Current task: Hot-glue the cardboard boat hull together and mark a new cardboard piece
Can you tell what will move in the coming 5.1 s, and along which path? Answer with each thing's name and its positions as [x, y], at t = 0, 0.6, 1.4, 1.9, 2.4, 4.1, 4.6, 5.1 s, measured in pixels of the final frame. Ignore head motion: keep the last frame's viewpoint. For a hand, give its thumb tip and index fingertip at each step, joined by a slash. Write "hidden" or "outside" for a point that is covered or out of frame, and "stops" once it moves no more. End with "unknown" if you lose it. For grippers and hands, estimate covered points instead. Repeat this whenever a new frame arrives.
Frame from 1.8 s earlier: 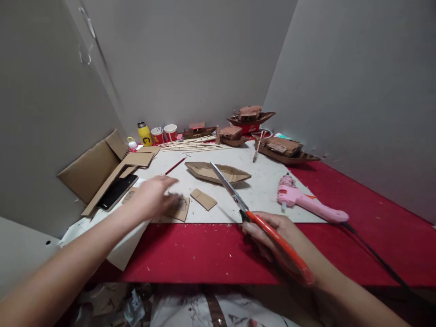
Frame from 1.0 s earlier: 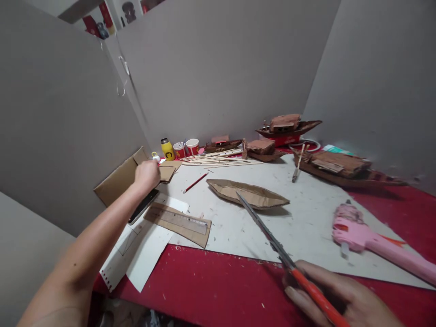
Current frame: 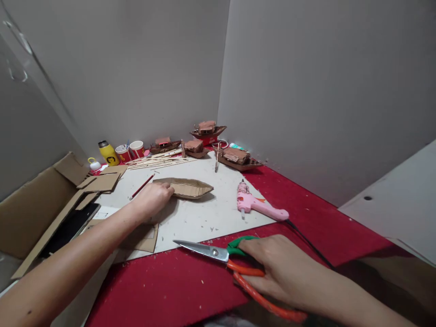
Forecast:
scissors with green and orange handles: [225, 255] [222, 251] [188, 211] [188, 211] [188, 211] [201, 201] [206, 198] [212, 201]
unpainted cardboard boat hull: [185, 189] [187, 165] stops
pink hot glue gun: [255, 204] [255, 204] [255, 204] [260, 200] [280, 196] stops
long cardboard strip: [140, 238] [140, 238] [140, 238] [140, 238] [140, 238] hidden hidden [175, 217]
clear plastic ruler: [142, 232] [142, 232] [142, 232] [142, 232] [142, 232] hidden hidden [180, 224]
left hand: [168, 194]/[169, 197] [165, 172]/[166, 175] unknown
right hand: [241, 268]/[252, 270] [239, 259]/[250, 261] [227, 205]/[230, 196] [273, 204]/[272, 203] [284, 201]/[277, 192] [208, 208]/[204, 198] [212, 202]/[207, 192] [196, 228]/[188, 202]

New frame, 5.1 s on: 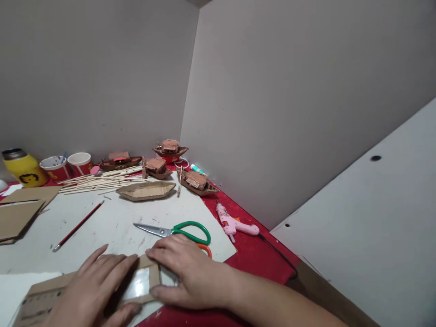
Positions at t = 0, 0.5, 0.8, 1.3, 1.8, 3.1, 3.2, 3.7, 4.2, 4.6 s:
long cardboard strip: [126, 277] [109, 284] [108, 289] [111, 292] [116, 294] [110, 303] [110, 303] [110, 303] [110, 304] [115, 311]
clear plastic ruler: [133, 285] [113, 283] [109, 288] [115, 294] [112, 293] [112, 293] [112, 293] [112, 293] [110, 296] [110, 306]
left hand: [129, 307]/[139, 264] [132, 277]/[133, 248] [109, 249]/[113, 243] [127, 257]/[130, 258] [102, 241]/[99, 247] unknown
right hand: [154, 299]/[146, 254] [157, 298]/[147, 255] [159, 297]/[148, 259] [159, 299]/[146, 265] [159, 296]/[149, 265] [163, 302]/[152, 273] [163, 305]/[150, 275] [160, 303]/[149, 271] [158, 319]/[144, 278] outside/[133, 318]

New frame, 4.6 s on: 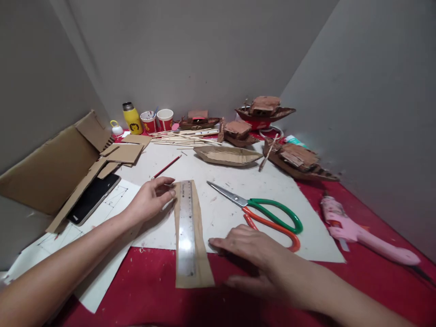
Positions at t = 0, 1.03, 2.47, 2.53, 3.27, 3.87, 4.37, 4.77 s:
left hand: [176, 192]/[176, 183] [214, 218]/[210, 229] [199, 191]/[189, 207] [197, 190]/[189, 204] [196, 190]/[191, 200] [208, 219]/[213, 210] unknown
right hand: [227, 276]/[208, 244] [241, 222]/[224, 206] [252, 243]/[244, 236] [250, 243]/[243, 238] outside outside/[267, 281] [252, 304]/[252, 262] outside/[181, 316]

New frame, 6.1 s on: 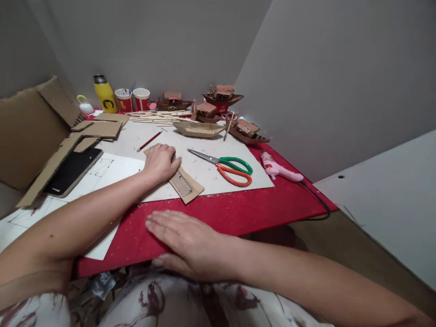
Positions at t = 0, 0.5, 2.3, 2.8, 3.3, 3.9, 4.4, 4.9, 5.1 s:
scissors with green and orange handles: [216, 161] [216, 161] [219, 147] [211, 139] [202, 130] stops
long cardboard strip: [178, 179] [180, 182] [182, 177] [175, 177] [179, 181] [183, 186] [182, 183] [184, 184] [186, 185]
clear plastic ruler: [178, 180] [179, 183] [179, 169] [178, 175] [178, 177] [179, 180] [178, 179] [184, 187] [184, 187]
red pencil: [149, 141] [149, 141] [149, 141] [149, 141] [140, 144] [200, 133] [211, 136] [199, 138] [193, 160]
left hand: [179, 159]/[174, 159] [181, 162]/[176, 161] [191, 183]/[194, 167] unknown
right hand: [150, 275]/[141, 235] [159, 291]/[139, 277] [217, 154]/[214, 148] [176, 146]/[173, 145] [145, 141]/[147, 145] [196, 126]/[195, 128] [208, 125]/[205, 134] [195, 140]/[195, 147] [188, 164]/[192, 167]

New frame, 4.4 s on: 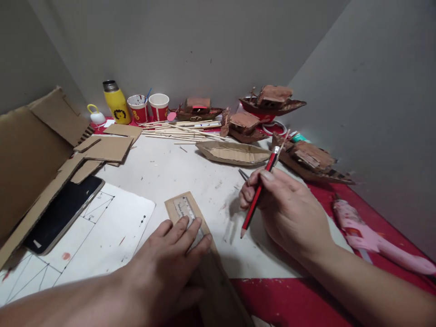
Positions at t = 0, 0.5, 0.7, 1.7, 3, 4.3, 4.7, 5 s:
long cardboard strip: [202, 245] [205, 250] [208, 253] [207, 239] [200, 254] [204, 252] stops
clear plastic ruler: [196, 236] [204, 256] [204, 256] [207, 244] [218, 220] [226, 214] stops
red pencil: [260, 187] [237, 188] [222, 214] hidden [239, 226] [255, 217] [253, 215] [253, 214]
left hand: [202, 292]/[211, 238] [197, 267]/[202, 231] [192, 257]/[195, 241] [184, 224]/[180, 197] [194, 260]/[196, 223] [182, 268]/[211, 234] [182, 268]/[209, 231] [183, 267]/[208, 230]
right hand: [257, 171]/[249, 184] [233, 198]/[229, 204] [214, 225]/[221, 229] unknown

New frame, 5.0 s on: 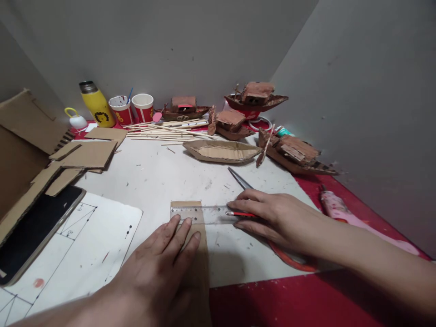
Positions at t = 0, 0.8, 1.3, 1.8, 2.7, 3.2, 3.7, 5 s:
clear plastic ruler: [215, 214] [219, 214] [213, 215] [212, 216] [206, 217] [206, 217] [207, 215] [209, 234]
red pencil: [244, 214] [305, 173] [216, 175] [216, 177] [216, 182] [220, 184] [230, 220] [249, 261]
left hand: [175, 280]/[199, 236] [175, 282]/[202, 234] [182, 287]/[202, 236] [191, 291]/[201, 235] [193, 292]/[202, 236] [195, 293]/[201, 236] [189, 291]/[200, 236] [174, 266]/[177, 268]
right hand: [239, 221]/[227, 210] [268, 160]/[229, 188] [192, 183]/[201, 190] [190, 187]/[196, 195] [191, 194]/[193, 205] [191, 195]/[194, 205] [210, 212]/[200, 200] [237, 256]/[218, 233]

